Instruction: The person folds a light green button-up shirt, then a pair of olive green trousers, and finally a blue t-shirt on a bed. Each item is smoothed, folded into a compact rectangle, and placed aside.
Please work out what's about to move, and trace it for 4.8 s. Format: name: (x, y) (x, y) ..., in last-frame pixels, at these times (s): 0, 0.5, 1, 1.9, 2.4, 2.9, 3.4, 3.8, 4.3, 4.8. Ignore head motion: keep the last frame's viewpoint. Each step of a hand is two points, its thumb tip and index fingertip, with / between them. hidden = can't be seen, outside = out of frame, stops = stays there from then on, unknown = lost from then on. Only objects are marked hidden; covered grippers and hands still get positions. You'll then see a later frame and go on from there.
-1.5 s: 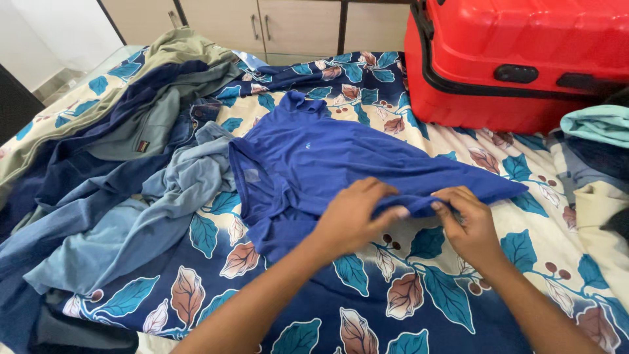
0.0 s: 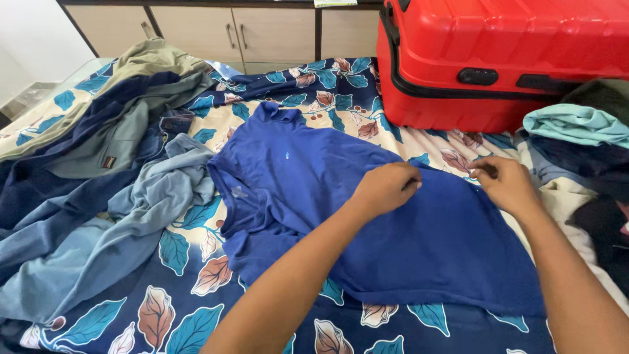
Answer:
blue t-shirt: (369, 211) (366, 210) (366, 200) (356, 204) (362, 204) (362, 208) (363, 210) (363, 210) (356, 208) (367, 207)
light blue garment: (118, 226) (118, 226) (118, 226) (118, 226) (118, 226) (118, 226) (118, 226) (93, 231) (100, 234) (100, 234)
left hand: (419, 186)/(416, 183) (428, 208)/(426, 200) (433, 208)/(430, 201) (414, 200)/(406, 189) (423, 214)/(425, 195) (420, 219)/(420, 198) (295, 179)/(290, 168) (155, 200)/(162, 180) (235, 207)/(228, 208) (221, 198)/(219, 204)
right hand: (480, 173)/(474, 166) (426, 174)/(431, 176) (448, 154)/(444, 153) (443, 172)/(444, 172) (482, 145)/(481, 118) (436, 184)/(444, 162) (453, 186)/(459, 169) (308, 234)/(305, 217) (255, 286)/(254, 275) (318, 182)/(315, 176)

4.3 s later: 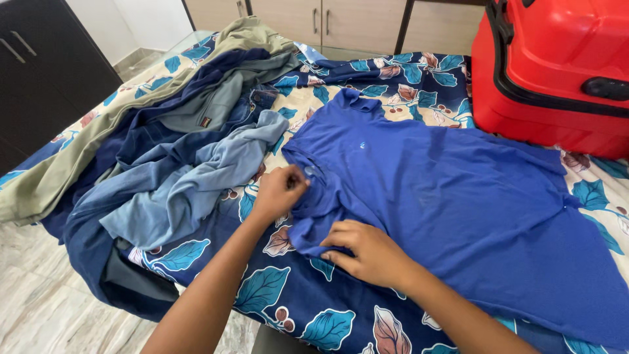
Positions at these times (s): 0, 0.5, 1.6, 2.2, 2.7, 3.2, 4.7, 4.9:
left hand: (308, 182)/(300, 181) (296, 171)/(293, 175) (275, 179)/(269, 168) (359, 174)/(352, 150) (343, 164)/(341, 143) (337, 158)/(338, 139) (323, 164)/(333, 166) (320, 166)/(326, 171)
right hand: (324, 260)/(323, 250) (394, 173)/(390, 167) (380, 187)/(381, 166) (389, 183)/(390, 166) (396, 182)/(401, 165) (396, 184)/(401, 166) (392, 192)/(389, 172) (392, 193)/(386, 178)

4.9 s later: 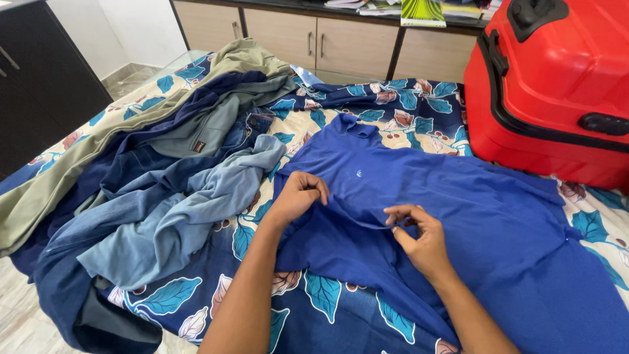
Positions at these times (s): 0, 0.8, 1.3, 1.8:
blue t-shirt: (439, 233) (432, 231) (430, 205) (421, 197)
left hand: (318, 197)/(325, 202) (320, 184)/(327, 189) (341, 126)/(350, 106) (343, 124)/(347, 110)
right hand: (393, 228)/(387, 213) (372, 224)/(376, 229) (365, 132)/(364, 126) (366, 131)/(368, 117)

